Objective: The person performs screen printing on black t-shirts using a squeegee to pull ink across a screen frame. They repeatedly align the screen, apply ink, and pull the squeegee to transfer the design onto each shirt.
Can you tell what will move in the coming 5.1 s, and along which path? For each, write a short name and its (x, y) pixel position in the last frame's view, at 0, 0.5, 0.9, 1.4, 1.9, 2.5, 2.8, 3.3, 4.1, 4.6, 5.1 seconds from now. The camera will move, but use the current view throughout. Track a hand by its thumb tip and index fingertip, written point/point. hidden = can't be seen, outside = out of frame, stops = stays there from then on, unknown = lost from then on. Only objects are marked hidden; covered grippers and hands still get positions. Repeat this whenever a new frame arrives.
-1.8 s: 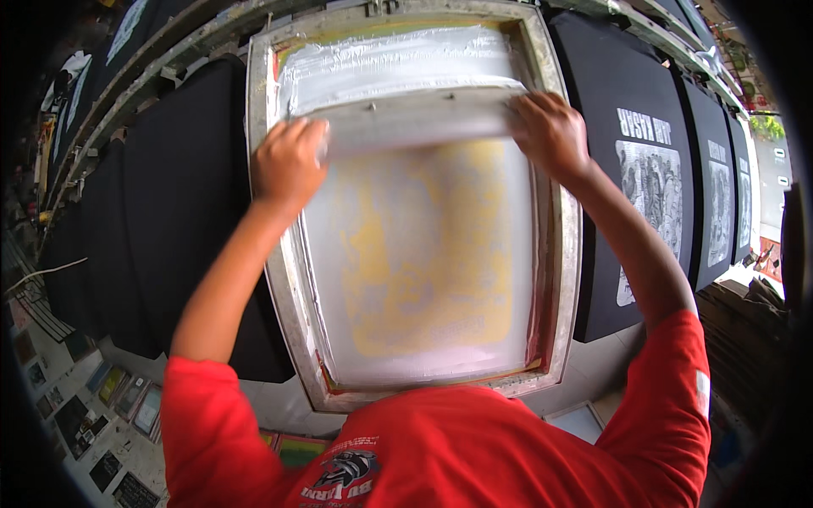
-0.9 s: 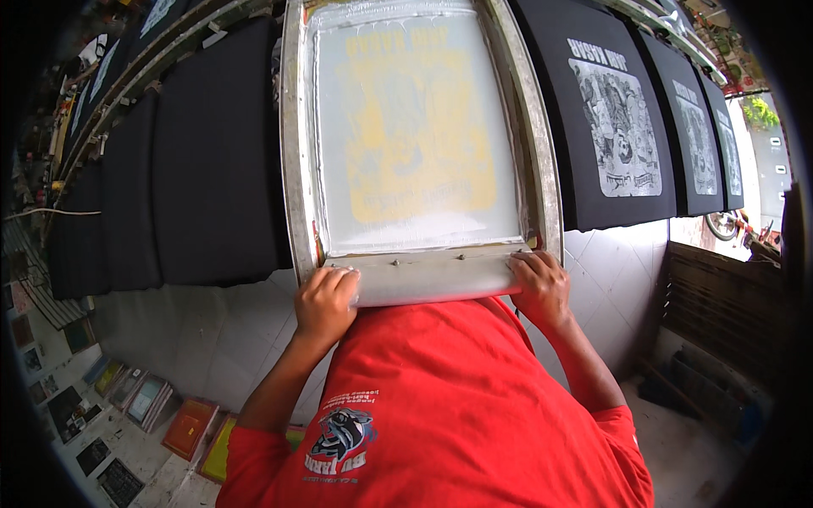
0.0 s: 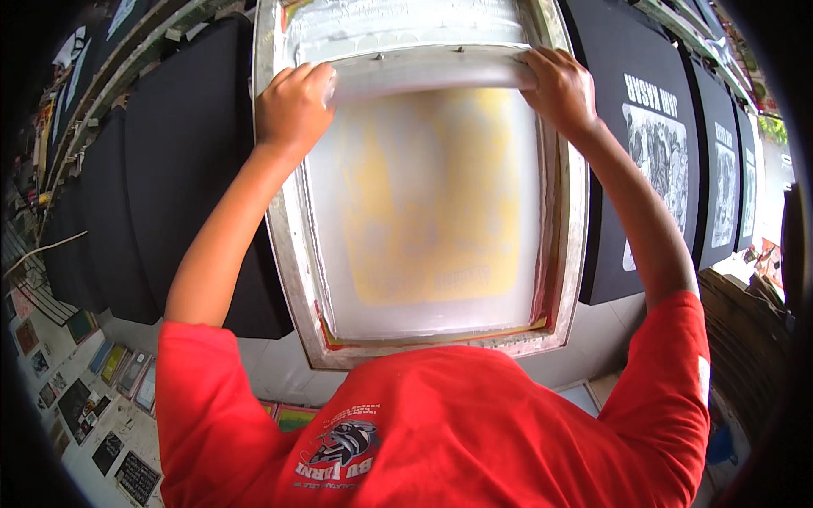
metal-handled squeegee: (426, 71) outside (433, 152) (443, 270) (440, 332) (433, 129) (418, 15) (441, 318) (433, 87) (431, 68) (443, 307)
left hand: (322, 95)/(330, 73) (328, 9)/outside (331, 189)/(332, 160) (350, 305)/(349, 294) (355, 356)/(364, 345) (327, 155)/(338, 127) (320, 40)/(318, 12) (339, 352)/(353, 334) (328, 114)/(335, 90) (307, 101)/(304, 72) (380, 350)/(377, 338)
right hand: (528, 76)/(522, 56) (512, 1)/outside (538, 160)/(544, 153) (540, 276)/(542, 274) (528, 343)/(525, 337) (534, 135)/(528, 109) (516, 30)/(523, 10) (542, 334)/(540, 331) (531, 90)/(529, 70) (550, 94)/(561, 81) (510, 337)/(523, 322)

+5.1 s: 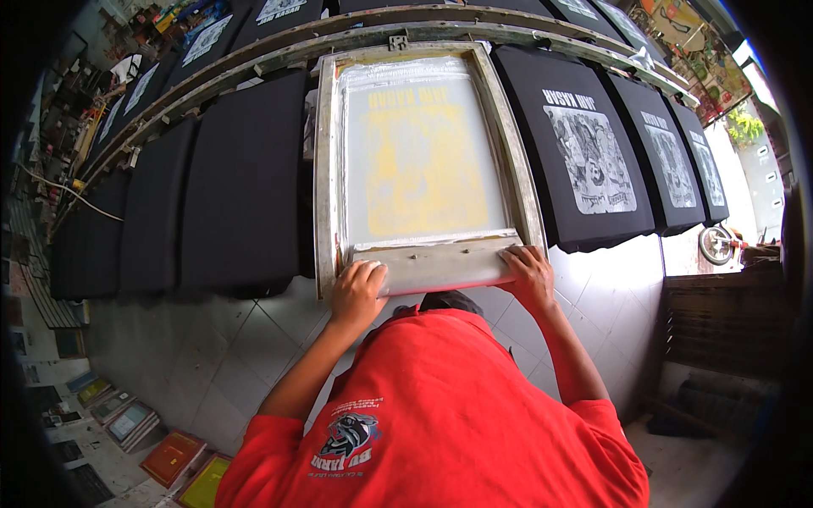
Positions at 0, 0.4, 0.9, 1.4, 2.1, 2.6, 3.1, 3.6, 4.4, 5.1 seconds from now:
metal-handled squeegee: (438, 265) (438, 267) (438, 264) (301, 322) (246, 313) (245, 304) (252, 301) (256, 300) (236, 292) (228, 115)
screen printing frame with yellow stencil: (423, 155) (422, 161) (424, 159) (273, 193) (228, 219) (222, 208) (226, 200) stops
left hand: (385, 292)/(383, 270) (323, 256)/(307, 258) (317, 244)/(319, 256) (186, 319)/(195, 319) (166, 299)/(180, 305) (165, 285)/(179, 293) (169, 279)/(181, 290) (175, 278)/(188, 288) (166, 291)/(169, 283) (190, 136)/(189, 126)
right hand: (499, 280)/(504, 254) (532, 240)/(531, 247) (540, 230)/(544, 246) (392, 274)/(406, 278) (299, 291)/(314, 295) (312, 284)/(325, 293) (325, 277)/(336, 287) (326, 275)/(337, 284) (262, 315)/(258, 293) (266, 102)/(267, 90)

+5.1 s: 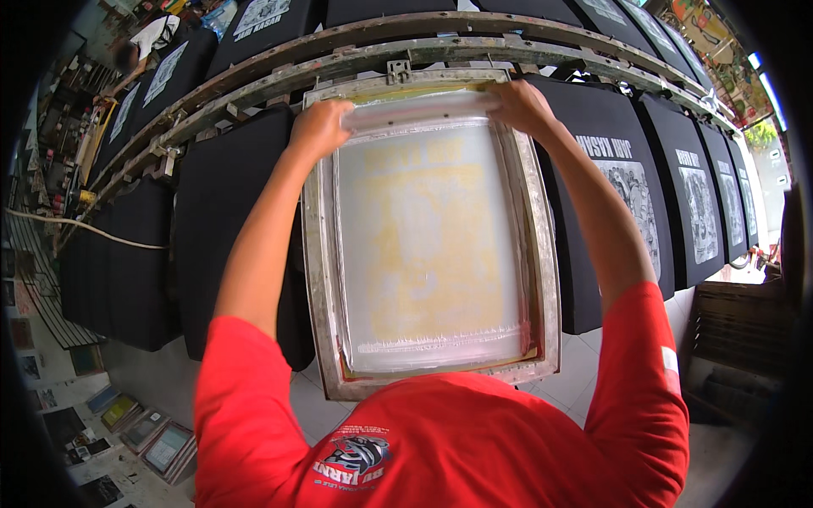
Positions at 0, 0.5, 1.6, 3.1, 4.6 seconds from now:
metal-handled squeegee: (417, 110) (433, 221) (438, 351) (439, 378) (440, 361)
left hand: (352, 129)/(350, 113) (356, 243)/(354, 225) (367, 360)/(373, 351) (367, 389)/(374, 379) (355, 374)/(364, 358)
right hand: (490, 111)/(487, 95) (513, 215)/(513, 203) (519, 348)/(512, 335) (520, 372)/(513, 364) (530, 353)/(525, 342)

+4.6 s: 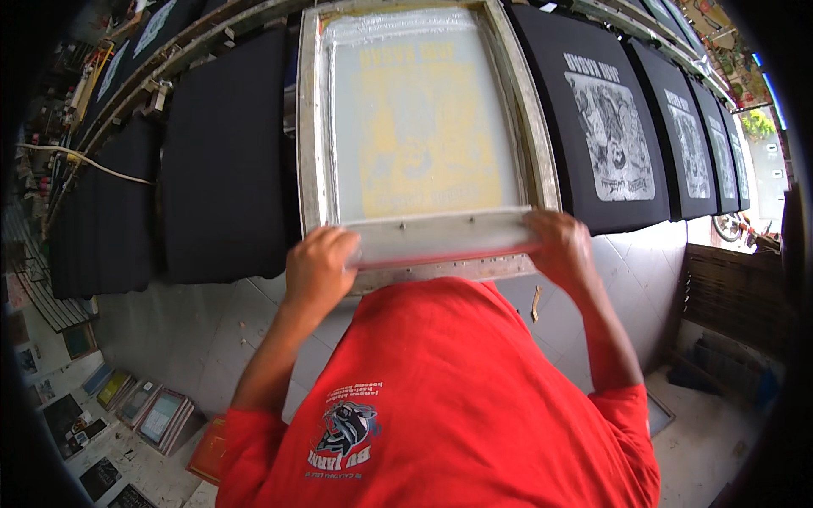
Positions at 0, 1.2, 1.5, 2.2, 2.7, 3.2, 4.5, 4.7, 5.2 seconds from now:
metal-handled squeegee: (438, 239) (412, 21) (416, 39) (440, 261) (440, 250) (335, 304) (239, 278) (243, 277) (226, 285)
screen printing frame with yellow stencil: (422, 127) (422, 127) (422, 127) (422, 127) (419, 123) (316, 158) (237, 164) (241, 161) (230, 171)
left hand: (345, 261)/(355, 237) (348, 37)/(346, 22) (343, 63)/(339, 50) (390, 291)/(373, 263) (306, 230)/(308, 242) (215, 287)/(223, 283) (171, 260)/(181, 267) (176, 258)/(185, 264) (175, 272)/(188, 274)
right hand: (533, 237)/(527, 223) (478, 29)/(476, 14) (498, 55)/(504, 44) (511, 267)/(522, 244) (556, 205)/(557, 227) (469, 259)/(471, 261) (337, 241)/(347, 249) (336, 238)/(347, 245) (281, 308)/(275, 280)

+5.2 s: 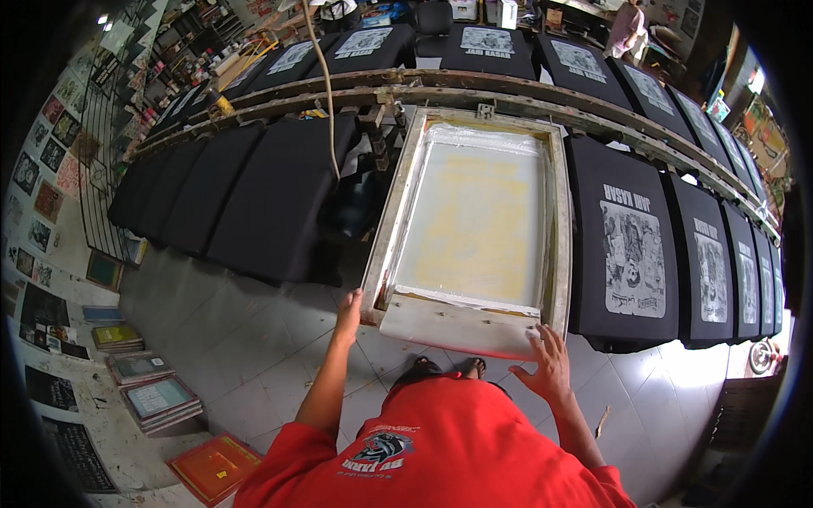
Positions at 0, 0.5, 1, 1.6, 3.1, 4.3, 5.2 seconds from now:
metal-handled squeegee: (459, 328) (463, 320) (479, 298) (495, 134) (466, 323) (485, 222) (479, 243)
left hand: (356, 290)/(363, 297) (371, 288)/(374, 291) (416, 294)/(420, 279) (449, 132)/(453, 121) (396, 315)/(413, 301) (418, 213)/(424, 200) (414, 235)/(434, 218)
right hand: (520, 362)/(533, 336) (528, 351)/(534, 331) (539, 309)/(542, 300) (538, 142)/(540, 133) (536, 336)/(529, 321) (553, 235)/(551, 221) (545, 252)/(539, 237)

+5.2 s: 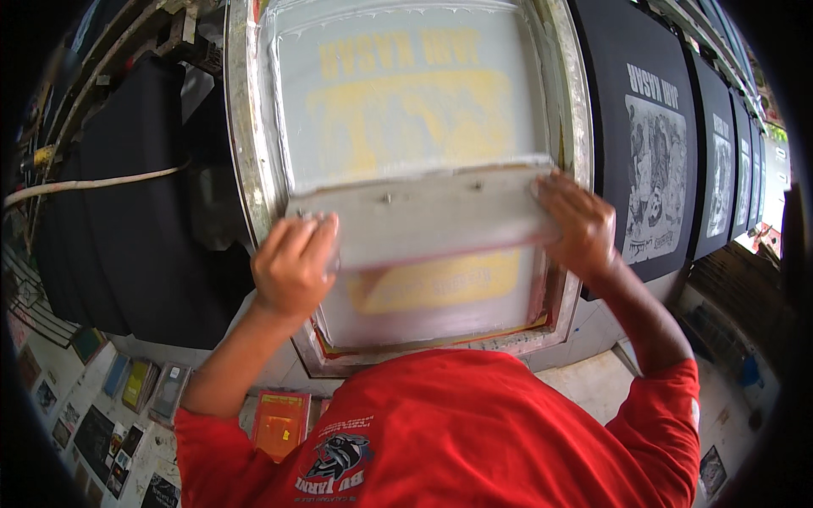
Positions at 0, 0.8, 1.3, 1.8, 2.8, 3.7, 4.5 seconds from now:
metal-handled squeegee: (429, 216) outside (437, 340) (437, 359) (428, 165) (444, 306) (437, 298)
left hand: (314, 253)/(332, 215) (264, 36)/(261, 3) (352, 372)/(362, 360) (355, 378)/(362, 367) (308, 200)/(324, 166) (352, 342)/(360, 331) (288, 314)/(275, 298)
right hand: (547, 212)/(538, 190) (574, 27)/outside (533, 351)/(527, 342) (522, 361)/(521, 349) (545, 168)/(534, 140) (539, 319)/(536, 309) (568, 292)/(576, 272)

